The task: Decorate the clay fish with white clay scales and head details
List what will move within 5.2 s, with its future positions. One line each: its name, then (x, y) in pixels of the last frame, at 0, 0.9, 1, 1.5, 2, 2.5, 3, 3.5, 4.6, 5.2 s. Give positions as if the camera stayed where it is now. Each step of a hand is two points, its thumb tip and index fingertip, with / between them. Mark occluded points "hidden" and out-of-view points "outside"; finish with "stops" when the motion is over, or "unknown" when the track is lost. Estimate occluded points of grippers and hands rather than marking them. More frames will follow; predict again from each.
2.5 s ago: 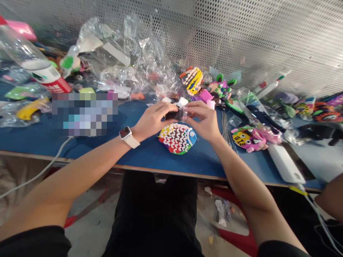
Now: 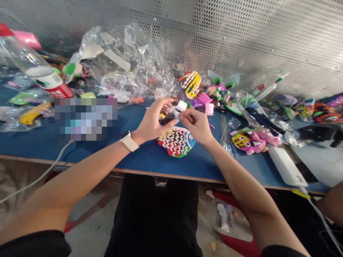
black clay in clear bag: (169, 117) (176, 124) (176, 125) (178, 124) (178, 125) (177, 124) (179, 120) (177, 123) (179, 125) hidden
left hand: (177, 120)/(175, 103) (174, 118)/(174, 120) (175, 119)/(174, 121) (173, 118)/(173, 122) (176, 120)/(167, 123) (174, 119)/(172, 121) (177, 117)/(172, 119) (176, 118)/(171, 122) (177, 119)/(172, 121) (154, 97)/(141, 102)
right hand: (178, 116)/(179, 119) (180, 118)/(178, 120) (179, 119)/(177, 121) (183, 118)/(180, 120) (183, 116)/(182, 119) (181, 118)/(180, 119) (183, 116)/(182, 115) (181, 117)/(181, 118) (181, 116)/(179, 120) (205, 103)/(199, 99)

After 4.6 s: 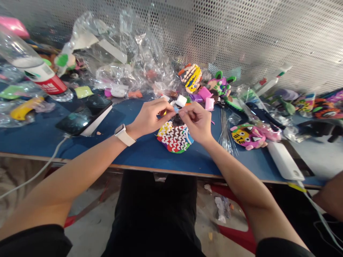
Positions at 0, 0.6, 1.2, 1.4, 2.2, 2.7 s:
black clay in clear bag: (178, 120) hidden hidden hidden (137, 106) (137, 106)
left hand: (176, 113)/(171, 116) (152, 90)/(138, 96) (138, 95)/(142, 99) (140, 100)/(144, 102) (174, 118)/(174, 114) (175, 117)/(177, 114)
right hand: (180, 111)/(179, 114) (205, 97)/(199, 93) (192, 103)/(194, 99) (190, 105)/(195, 96) (179, 114)/(182, 111) (177, 115)/(180, 113)

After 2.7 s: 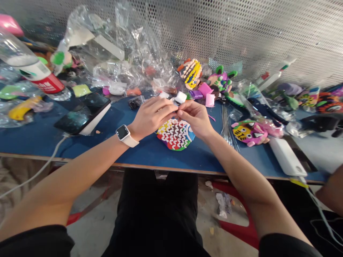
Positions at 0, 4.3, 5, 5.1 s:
left hand: (175, 114)/(177, 111) (189, 119)/(187, 123) (180, 108)/(185, 111) (180, 108)/(185, 110)
right hand: (177, 112)/(179, 110) (204, 99)/(206, 94) (192, 119)/(191, 118) (191, 121)/(191, 119)

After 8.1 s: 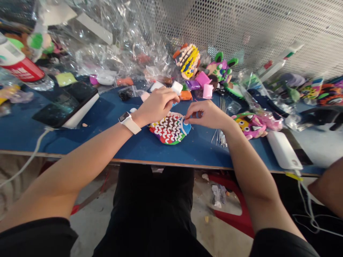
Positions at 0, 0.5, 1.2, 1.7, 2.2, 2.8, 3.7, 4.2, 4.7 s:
yellow clay in clear bag: (156, 95) (156, 95) (156, 95) (156, 95) (157, 99) (175, 91) (189, 90) (164, 78) (172, 83)
left hand: (171, 101)/(178, 104) (171, 101)/(178, 105) (171, 101)/(176, 104) (152, 90)/(155, 92) (148, 97)/(154, 95) (171, 83)/(167, 84) (182, 94)/(177, 98) (177, 93)/(170, 98) (171, 92)/(167, 98)
right hand: (183, 122)/(185, 121) (184, 121)/(186, 120) (182, 122)/(185, 121) (182, 121)/(186, 121) (181, 116)/(186, 120) (185, 102)/(185, 89) (195, 90)/(192, 87) (170, 92)/(173, 95) (178, 94)/(179, 98)

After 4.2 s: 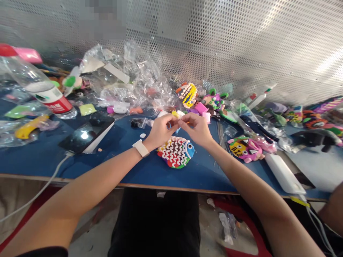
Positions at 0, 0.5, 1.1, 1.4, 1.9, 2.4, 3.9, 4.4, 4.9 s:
yellow clay in clear bag: (175, 115) (181, 117) (178, 123) (183, 122) (181, 130) (182, 132) (193, 133) stops
white clay in clear bag: (162, 114) hidden hidden hidden hidden hidden (162, 112) (165, 108) (181, 120)
left hand: (185, 123)/(178, 126) (179, 122)/(176, 127) (179, 128)/(179, 118) (174, 122)/(174, 114) (179, 124)/(178, 124) (180, 125)/(179, 128) (164, 122)/(169, 116) (164, 109)/(164, 105) (180, 119)/(183, 116)
right hand: (178, 123)/(180, 124) (184, 123)/(185, 126) (186, 122)/(186, 122) (188, 119)/(187, 120) (186, 124)/(185, 117) (183, 126)/(188, 114) (190, 118)/(192, 116) (192, 119)/(193, 113) (187, 121)/(186, 119)

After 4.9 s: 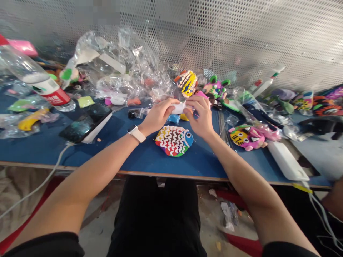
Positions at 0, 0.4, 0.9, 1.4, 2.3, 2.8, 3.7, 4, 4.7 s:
left hand: (176, 106)/(179, 104) (179, 116)/(180, 107) (178, 113)/(180, 103) (183, 123)/(182, 99) (179, 121)/(175, 120) (178, 121)/(176, 121) (177, 119)/(177, 120) stops
right hand: (184, 109)/(183, 106) (183, 111)/(185, 114) (185, 110)/(182, 111) (182, 109)/(183, 112) (178, 117)/(180, 120) (178, 117)/(181, 120) (178, 116)/(181, 119) (180, 115)/(182, 120) (182, 117)/(186, 123)

